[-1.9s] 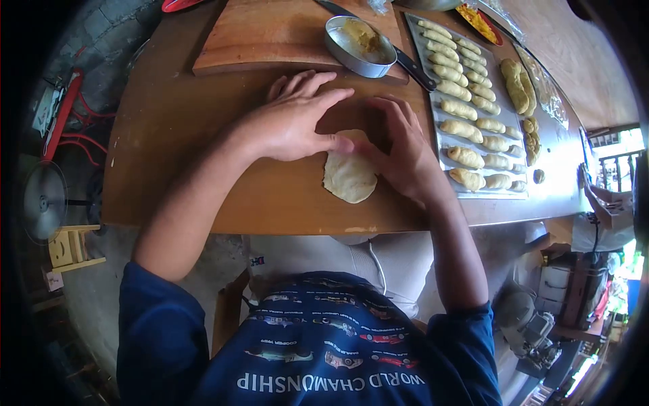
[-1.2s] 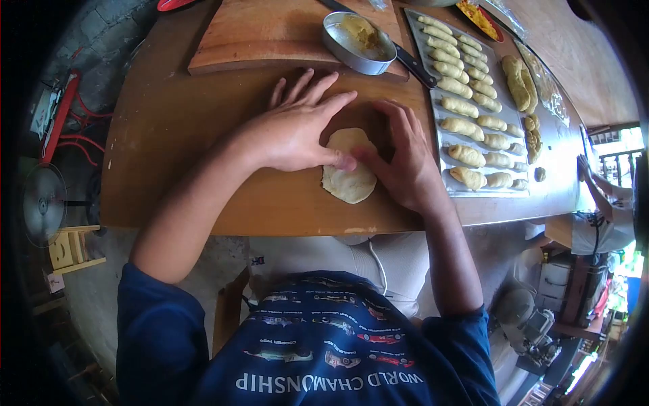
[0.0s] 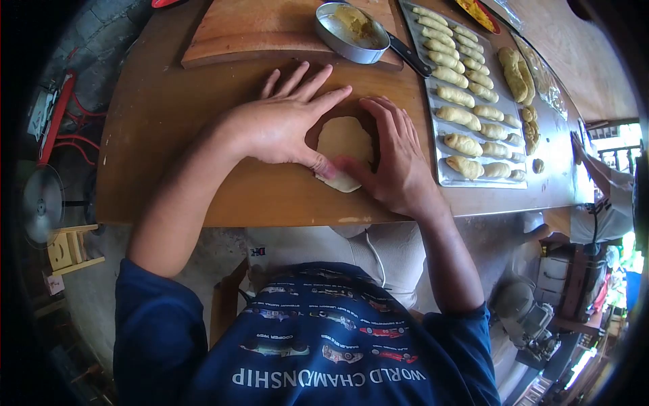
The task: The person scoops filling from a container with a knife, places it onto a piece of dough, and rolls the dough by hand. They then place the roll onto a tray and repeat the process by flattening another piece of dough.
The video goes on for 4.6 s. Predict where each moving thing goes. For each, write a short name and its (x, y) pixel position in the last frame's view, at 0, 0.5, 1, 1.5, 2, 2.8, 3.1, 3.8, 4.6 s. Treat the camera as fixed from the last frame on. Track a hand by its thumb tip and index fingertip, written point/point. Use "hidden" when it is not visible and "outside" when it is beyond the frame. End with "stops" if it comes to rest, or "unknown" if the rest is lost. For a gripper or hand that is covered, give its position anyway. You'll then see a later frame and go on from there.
left hand: (324, 176)/(344, 87) (316, 182)/(344, 90) (321, 167)/(345, 89) (335, 180)/(355, 99) (237, 181)/(231, 143) (254, 149)/(252, 107) (325, 164)/(322, 115) (374, 177)/(339, 98) (382, 142)/(355, 89)
right hand: (340, 163)/(366, 101) (336, 176)/(358, 111) (329, 181)/(355, 116) (371, 170)/(390, 130) (420, 211)/(420, 199) (383, 203)/(389, 211) (390, 199)/(389, 207) (393, 185)/(398, 203) (492, 181)/(418, 204)

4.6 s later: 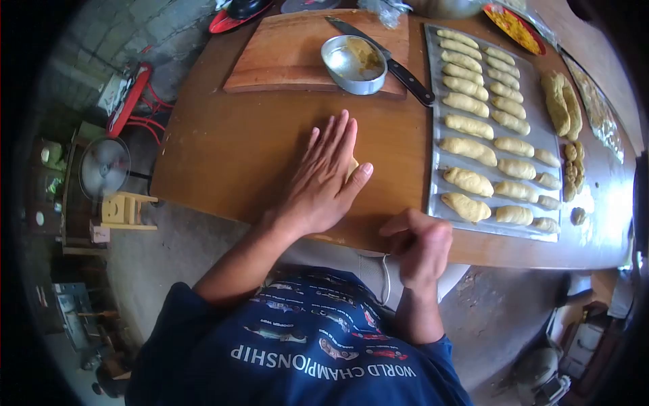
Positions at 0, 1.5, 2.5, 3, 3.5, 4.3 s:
flat oval piece of dough: (340, 171) (313, 187) (328, 182) (340, 178) (337, 174) (333, 175)
left hand: (363, 171)/(345, 120) (251, 154)/(242, 123) (280, 170)/(275, 126) (360, 196)/(357, 138) (365, 210)/(359, 151) (344, 201)/(327, 143)
right hand: (444, 221)/(381, 235) (260, 164)/(268, 107) (334, 107)/(329, 94) (439, 193)/(383, 206) (384, 201)/(384, 217) (383, 201)/(383, 215)

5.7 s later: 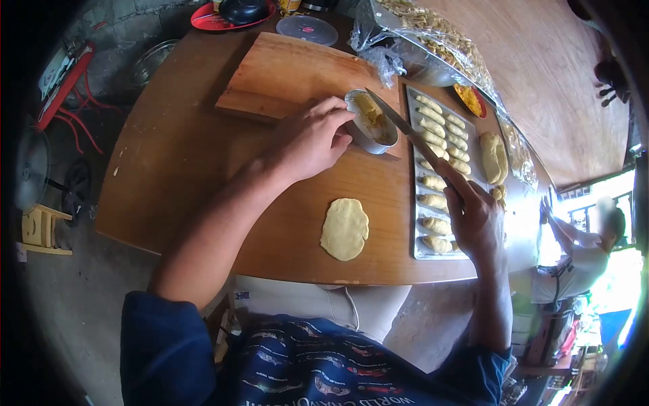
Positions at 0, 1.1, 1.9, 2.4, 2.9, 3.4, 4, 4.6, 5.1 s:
black-handled kitchen knife: (414, 137) (408, 138) (410, 140) (414, 136) (387, 98) stops
left hand: (343, 137)/(349, 115) (343, 139)/(352, 118) (341, 139)/(352, 117) (334, 131)/(346, 116) (335, 131)/(340, 120) (336, 128)/(339, 121) (334, 127)/(339, 119) (333, 125)/(339, 117) (335, 133)/(337, 125)
right hand: (448, 189)/(441, 160) (445, 194)/(437, 165) (449, 177)/(443, 151) (463, 194)/(462, 166) (407, 132)/(407, 111) (356, 125)/(355, 110) (357, 125)/(356, 114) (351, 124)/(352, 120) (366, 164)/(369, 156)

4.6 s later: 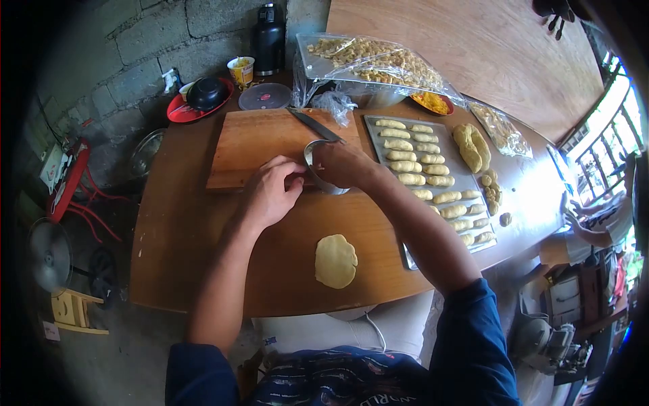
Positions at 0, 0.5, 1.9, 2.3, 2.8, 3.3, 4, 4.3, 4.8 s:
small portion of yellow-brown filling: hidden (336, 196) hidden (335, 243) stops
left hand: (298, 179)/(301, 170) (300, 185)/(301, 178) (323, 247)/(318, 234) (324, 247)/(318, 233) (327, 246)/(320, 234) (326, 244)/(321, 237) stops
right hand: (318, 171)/(319, 168) (331, 203)/(334, 195) (335, 250)/(333, 236) (336, 249)/(333, 236) (337, 245)/(332, 236) (338, 244)/(337, 237) (337, 247)/(333, 238) (342, 246)/(341, 235) (342, 245)/(339, 239)

